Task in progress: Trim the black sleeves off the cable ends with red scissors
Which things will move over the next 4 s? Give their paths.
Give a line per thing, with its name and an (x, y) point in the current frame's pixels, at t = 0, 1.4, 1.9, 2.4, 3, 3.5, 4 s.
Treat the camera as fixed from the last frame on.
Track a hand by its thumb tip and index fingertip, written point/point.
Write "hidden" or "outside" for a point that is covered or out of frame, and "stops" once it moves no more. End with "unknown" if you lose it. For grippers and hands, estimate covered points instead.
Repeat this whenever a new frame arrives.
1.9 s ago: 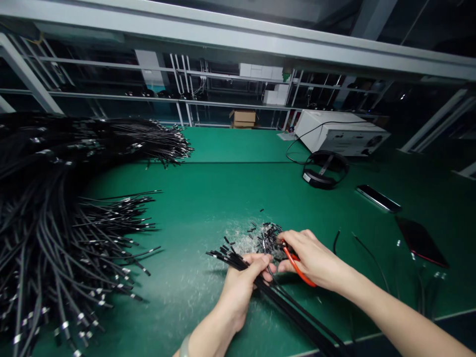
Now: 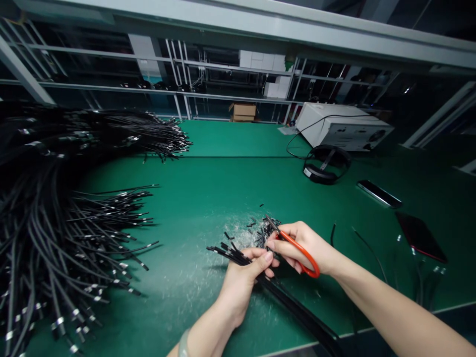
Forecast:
left hand: (270, 255)/(273, 259) (276, 256)/(274, 263) (273, 255)/(276, 261) (273, 256)/(276, 262) (274, 256)/(277, 261) (280, 261)/(273, 264) (278, 257)/(278, 264)
right hand: (269, 245)/(270, 250) (273, 247)/(281, 256) (282, 248)/(285, 240) (289, 243)/(289, 246) (274, 242)/(271, 241) (273, 248)/(272, 255) (281, 240)/(283, 244)

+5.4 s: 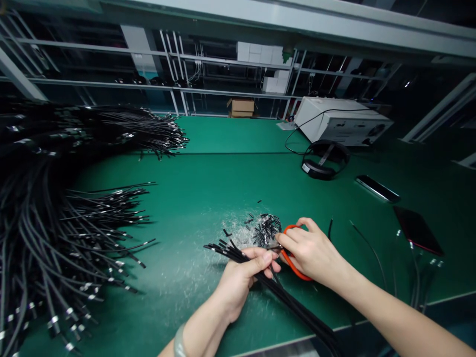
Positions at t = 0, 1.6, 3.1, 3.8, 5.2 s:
red-handled scissors: (290, 254) hidden (277, 233) (281, 238) (283, 245)
single black cable: (281, 287) hidden (375, 258) stops
left hand: (271, 255)/(276, 259) (274, 264)/(272, 246) (267, 248)/(266, 248) (266, 252)/(268, 252) (265, 250)/(266, 255)

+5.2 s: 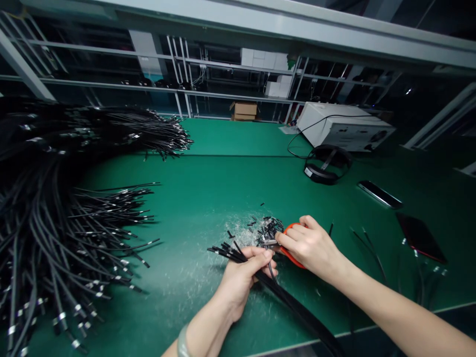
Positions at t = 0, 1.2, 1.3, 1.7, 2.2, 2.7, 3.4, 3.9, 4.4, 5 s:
red-handled scissors: (287, 247) (292, 246) (293, 246) (293, 238) (295, 247) (293, 254) (292, 250) (289, 246) (293, 252) (293, 246)
single black cable: (273, 278) (272, 276) (273, 276) (276, 280) (277, 284) (279, 287) (282, 298) stops
right hand: (282, 240)/(279, 240) (267, 239)/(267, 245) (269, 239)/(270, 245) (272, 228)/(266, 228) (269, 242)/(272, 249) (274, 240)/(284, 252) (279, 247)/(283, 241) (282, 239)/(283, 241) (280, 243)/(292, 245) (269, 242)/(271, 245)

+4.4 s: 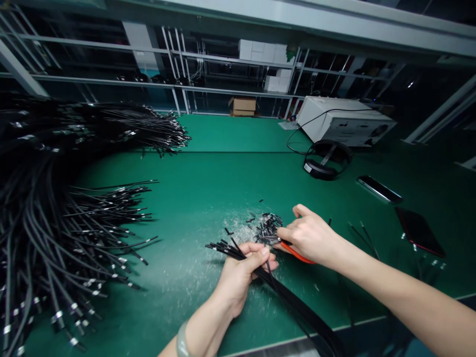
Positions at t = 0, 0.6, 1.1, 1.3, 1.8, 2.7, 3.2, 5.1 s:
red-handled scissors: (291, 249) (291, 243) (291, 243) (292, 241) (294, 242) (291, 245) (301, 245) (314, 223)
small bundle of black cables: (266, 277) (265, 276) (265, 277) (265, 277) (265, 278) (265, 277) (267, 275) (267, 250)
single black cable: (280, 296) (281, 293) (282, 297) (283, 300) (283, 303) (284, 302) (288, 291) (291, 233)
left hand: (268, 249)/(266, 249) (272, 250)/(266, 249) (270, 249)/(271, 251) (270, 249)/(271, 250) (270, 250)/(270, 252) (271, 250)/(271, 253) (276, 250)/(272, 252) (297, 240)/(295, 239)
right hand: (278, 239)/(290, 241) (267, 239)/(269, 242) (283, 237)/(276, 234) (288, 232)/(280, 231) (285, 232)/(290, 234) (268, 235)/(267, 241) (277, 231)/(274, 237) (286, 215)/(286, 223)

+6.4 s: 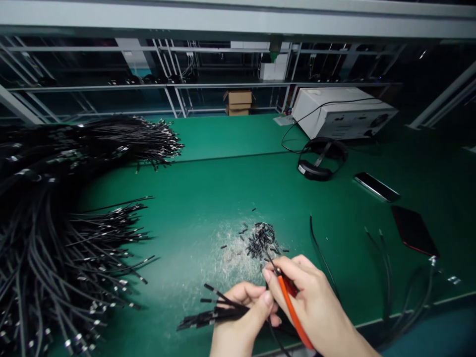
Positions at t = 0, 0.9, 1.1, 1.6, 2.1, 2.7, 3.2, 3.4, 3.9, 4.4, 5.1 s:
red-handled scissors: (287, 300) (291, 287) (291, 285) (294, 287) (279, 277) (262, 265) (266, 253) (271, 268) (265, 277) (285, 275) (276, 276)
small bundle of black cables: (242, 314) (250, 318) (250, 317) (249, 317) (260, 304) (249, 311) (242, 315) (243, 311) (239, 312) (243, 318) (247, 318)
single black cable: (274, 333) (270, 343) (270, 342) (268, 342) (334, 309) (392, 280) stops
left hand: (274, 293)/(270, 302) (266, 291)/(271, 301) (267, 291)/(271, 301) (268, 292)/(269, 300) (263, 291)/(262, 286) (266, 285)/(266, 286) (252, 284)/(259, 290) (254, 283)/(260, 290) (260, 285)/(262, 284) (251, 285)/(250, 278) (254, 284)/(256, 279)
right hand: (272, 277)/(273, 286) (277, 282)/(276, 268) (280, 279)/(278, 270) (286, 270)/(291, 278) unknown

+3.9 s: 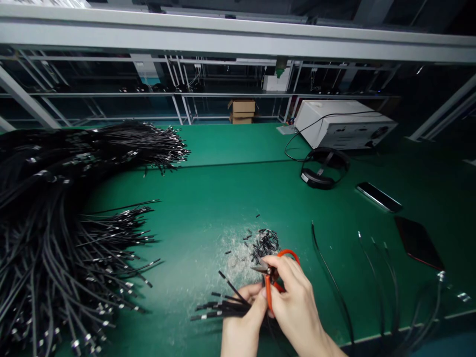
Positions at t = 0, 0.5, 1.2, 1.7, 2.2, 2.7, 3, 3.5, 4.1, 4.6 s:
red-handled scissors: (274, 280) (294, 278) (284, 280) (285, 284) (288, 275) (291, 274) (290, 275) (284, 295) (289, 300) (292, 296)
small bundle of black cables: (249, 313) (253, 320) (257, 319) (259, 314) (260, 313) (260, 315) (261, 316) (256, 308) stops
left hand: (269, 288)/(271, 287) (260, 287)/(258, 281) (263, 286)/(264, 282) (262, 281)/(262, 278) (268, 284)/(262, 281) (267, 288)/(272, 290) (272, 290)/(275, 293) (278, 282)/(272, 294) stops
right hand: (274, 279)/(263, 262) (278, 272)/(273, 262) (282, 274)/(277, 272) (281, 272)/(283, 275) (264, 265)/(265, 271) (270, 268)/(273, 278) (271, 264)/(273, 278) (269, 271)/(273, 275) (275, 280)/(274, 283) (275, 278)/(277, 284)

